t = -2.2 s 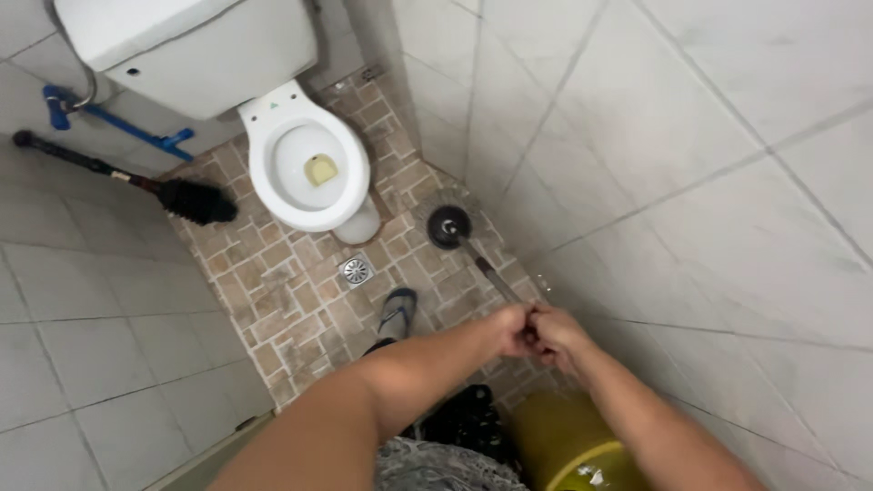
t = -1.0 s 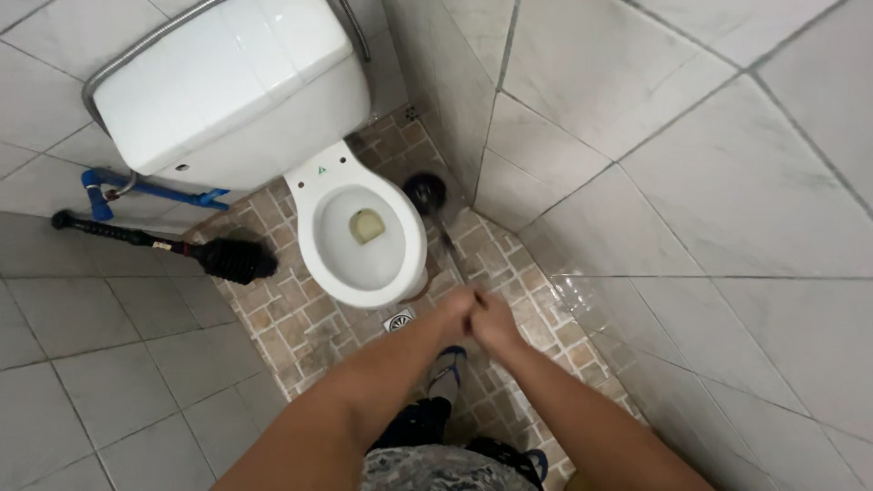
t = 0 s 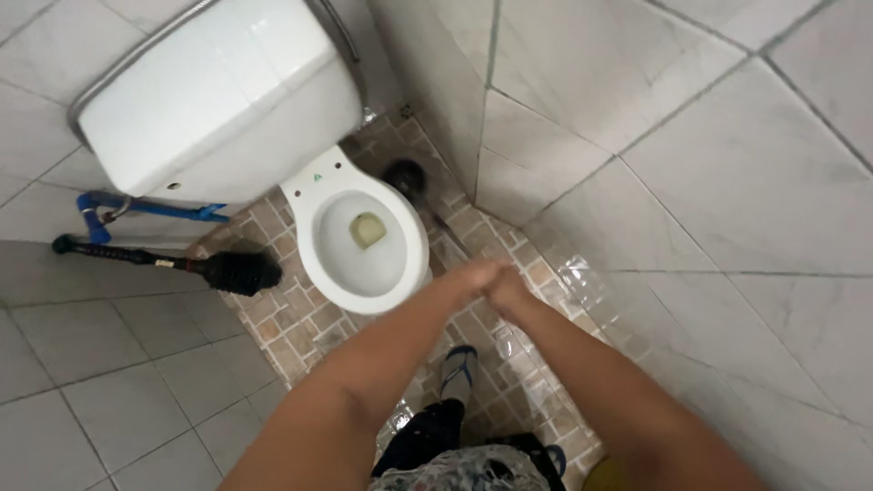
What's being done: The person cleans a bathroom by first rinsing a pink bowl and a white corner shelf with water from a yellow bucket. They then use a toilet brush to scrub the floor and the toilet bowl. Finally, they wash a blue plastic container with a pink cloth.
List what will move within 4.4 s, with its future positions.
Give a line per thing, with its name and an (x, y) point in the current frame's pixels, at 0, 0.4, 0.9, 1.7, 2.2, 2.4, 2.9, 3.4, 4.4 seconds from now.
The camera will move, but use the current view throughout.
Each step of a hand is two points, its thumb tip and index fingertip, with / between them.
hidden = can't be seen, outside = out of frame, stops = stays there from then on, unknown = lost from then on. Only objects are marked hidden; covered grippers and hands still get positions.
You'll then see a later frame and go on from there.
long-handled floor brush with round black head: (441, 224) (448, 236) (489, 301) outside (597, 447) (539, 351) (451, 239) (529, 371) outside
left hand: (506, 271)/(505, 279) (507, 280)/(512, 294) (525, 346)/(533, 364) outside outside (578, 410)/(584, 426) (478, 294)/(485, 307) (534, 447)/(535, 472) outside
right hand: (480, 283)/(474, 280) (482, 304)/(488, 299) (512, 366)/(505, 359) outside outside (584, 432)/(578, 449) (470, 297)/(462, 311) (547, 467)/(533, 476) outside

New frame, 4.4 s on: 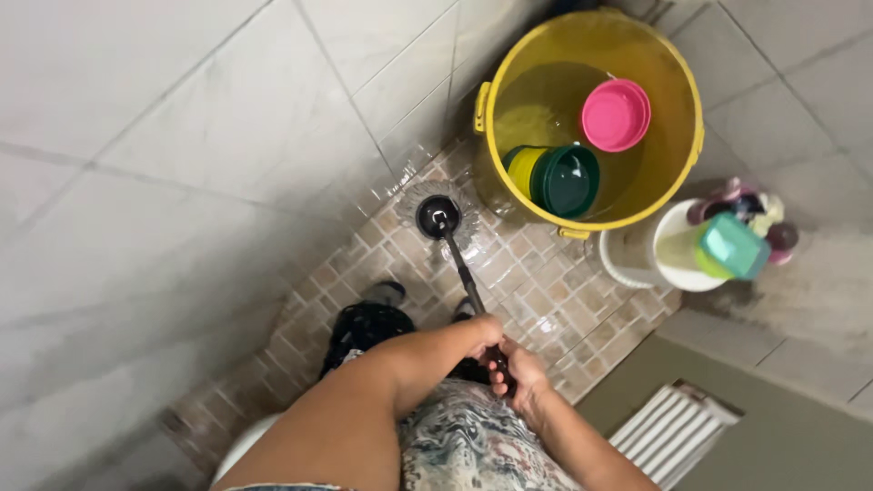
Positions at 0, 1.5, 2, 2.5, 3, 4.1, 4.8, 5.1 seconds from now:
long-handled floor brush with round black head: (465, 276) (429, 369) (519, 327) (535, 317) (526, 336) (732, 405) (609, 335) (513, 284)
left hand: (511, 335)/(516, 347) (387, 423)/(381, 427) (477, 377)/(470, 377) (482, 354)/(472, 355) (456, 395)/(453, 396) (701, 416)/(700, 402) (640, 366)/(638, 348) (540, 269)/(517, 255)
right hand: (505, 341)/(494, 349) (382, 420)/(371, 419) (479, 363)/(469, 363) (486, 352)/(470, 351) (467, 382)/(456, 379) (735, 425)/(728, 423) (647, 364)/(656, 380) (604, 267)/(599, 267)

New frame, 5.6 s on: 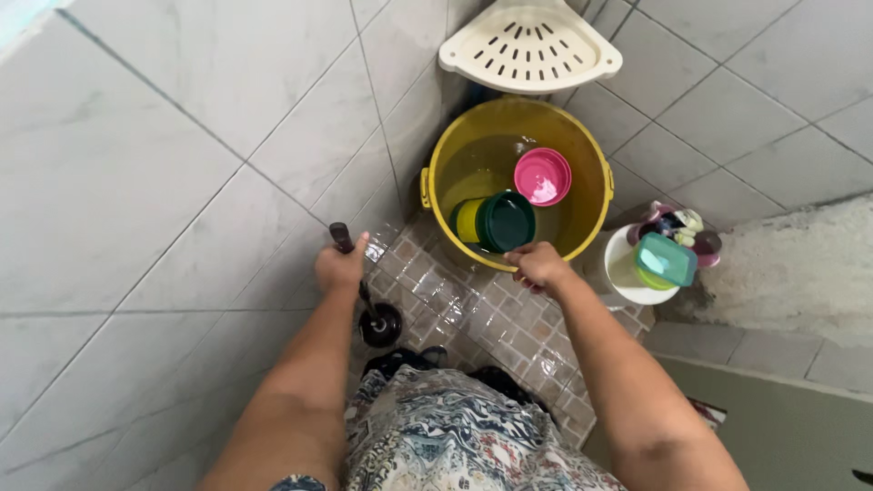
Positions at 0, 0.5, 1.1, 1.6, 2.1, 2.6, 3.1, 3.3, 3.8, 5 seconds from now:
long-handled floor brush with round black head: (363, 291) (387, 246) (419, 200) (416, 170) stops
blue plastic soap container: (666, 259) (666, 259) (666, 259) (666, 259) (670, 262) (622, 178) (474, 182) (429, 206) (438, 218) (461, 215)
mint green soap bar: (655, 262) (655, 262) (655, 262) (655, 262) (653, 265) (615, 200) (480, 217) (426, 245) hidden hidden
left hand: (367, 235)/(348, 252) (391, 184)/(373, 205) (404, 165)/(390, 175) (441, 213)/(399, 213) (512, 265)/(489, 260) (575, 196)/(564, 198) (444, 208)/(450, 203) (399, 233)/(408, 229) (401, 238)/(414, 237) (437, 245)/(436, 242)
right hand: (507, 256)/(508, 261) (527, 269)/(527, 276) (556, 259)/(553, 263) (667, 275)/(677, 284) (677, 280)/(677, 281) (647, 184)/(640, 182) (487, 222)/(482, 190) (439, 252)/(422, 225) (437, 251)/(422, 233) unknown

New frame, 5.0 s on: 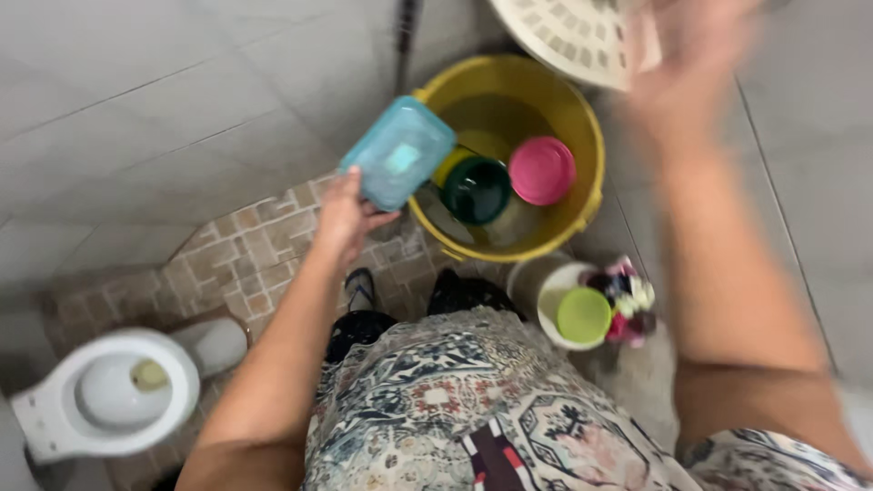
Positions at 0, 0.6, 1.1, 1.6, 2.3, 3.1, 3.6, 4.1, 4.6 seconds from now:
blue plastic soap container: (397, 153) (528, 205) (566, 250) (568, 240) (437, 209) (387, 198) (378, 184) (350, 153) (355, 126)
pink glove-shaped scrub cloth: (618, 327) (618, 327) (612, 327) (665, 298) (428, 239) (381, 230) (376, 219) (349, 195) (371, 166)
pink plastic bowl: (542, 170) (542, 170) (542, 170) (542, 170) (542, 170) (545, 165) (547, 181) (577, 98) outside
left hand: (353, 168)/(364, 167) (490, 199)/(493, 195) (532, 240)/(533, 237) (530, 237)/(532, 226) (401, 239)/(405, 219) (355, 235)/(360, 217) (344, 221)/(353, 202) (308, 195)/(328, 172) (339, 176)/(361, 160)

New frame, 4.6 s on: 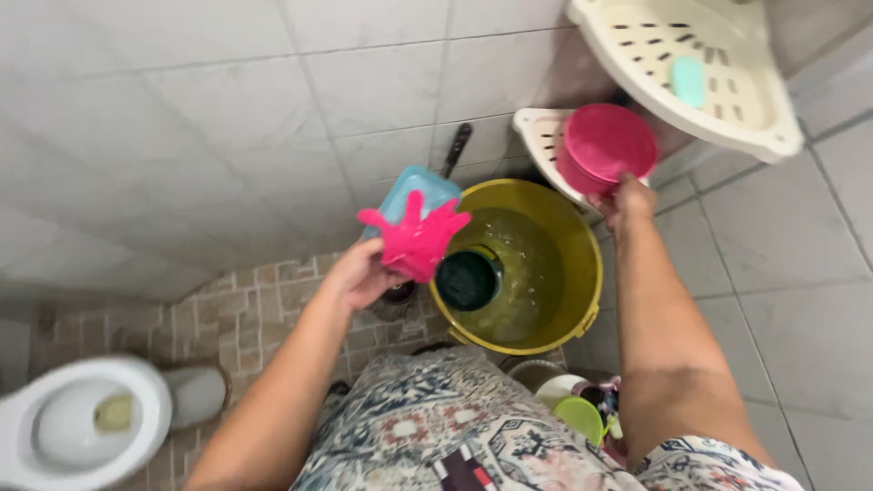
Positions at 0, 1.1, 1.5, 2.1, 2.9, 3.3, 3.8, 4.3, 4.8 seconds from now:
blue plastic soap container: (413, 205) (422, 214) (401, 223) (343, 239) (269, 261) (265, 274) (266, 265) (267, 269) (276, 270)
pink glove-shaped scrub cloth: (416, 237) (567, 171) (608, 153) (353, 214) (264, 232) (253, 244) (274, 241) (264, 243) (290, 245)
left hand: (390, 240)/(408, 232) (410, 245)/(415, 227) (384, 256)/(395, 224) (336, 266)/(352, 227) (253, 279)/(270, 242) (218, 262)/(251, 242) (235, 264)/(266, 242) (234, 272)/(267, 245) (254, 276)/(277, 248)
right hand: (625, 167)/(619, 170) (617, 135)/(613, 120) (592, 129)/(594, 116) (346, 211)/(343, 186) (274, 242)/(253, 237) (265, 251)/(241, 245) (292, 242)/(279, 236) (275, 249)/(261, 243) (297, 250)/(298, 243)

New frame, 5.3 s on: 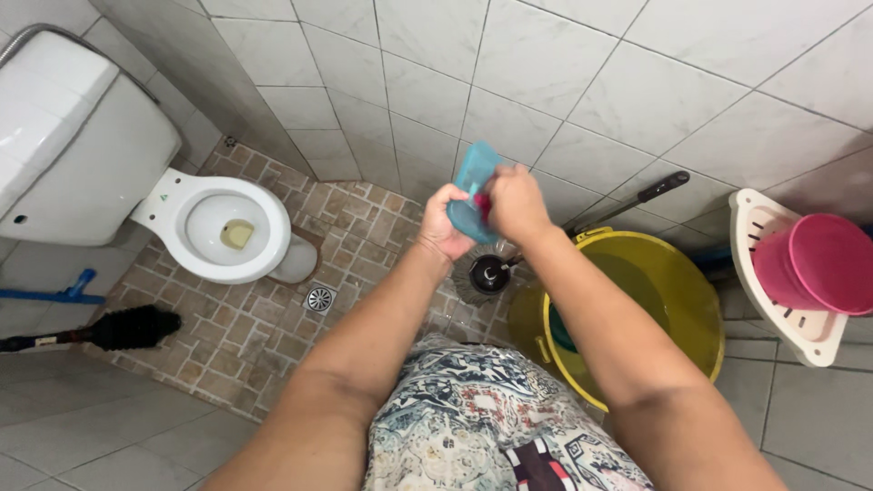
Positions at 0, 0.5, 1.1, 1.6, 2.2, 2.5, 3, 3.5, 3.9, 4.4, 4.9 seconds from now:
blue plastic soap container: (476, 192) (470, 202) (471, 195) (481, 168) (478, 168) (496, 191) (502, 196) (501, 148) (496, 173) (514, 189) (511, 192)
pink glove-shaped scrub cloth: (484, 203) (471, 181) (456, 220) (511, 163) (553, 163) (510, 159) (528, 150) (503, 190) (500, 184) (540, 150) (521, 144)
left hand: (465, 191)/(487, 185) (454, 193)/(487, 185) (441, 177)/(469, 185) (437, 157)/(470, 162) (478, 182)/(466, 153) (506, 206)/(509, 175) (503, 217)/(506, 184) (500, 182)/(498, 152) (512, 198)/(514, 173) (504, 214)/(517, 186) (515, 223)/(522, 195)
right hand: (494, 209)/(490, 203) (476, 188)/(469, 178) (445, 244)/(458, 221) (514, 134)/(503, 136) (540, 151)/(545, 145) (512, 151)/(507, 134) (535, 147)/(531, 124) (523, 166)/(509, 151) (525, 141)/(530, 119) (550, 112)/(532, 137) (540, 127)/(517, 127)

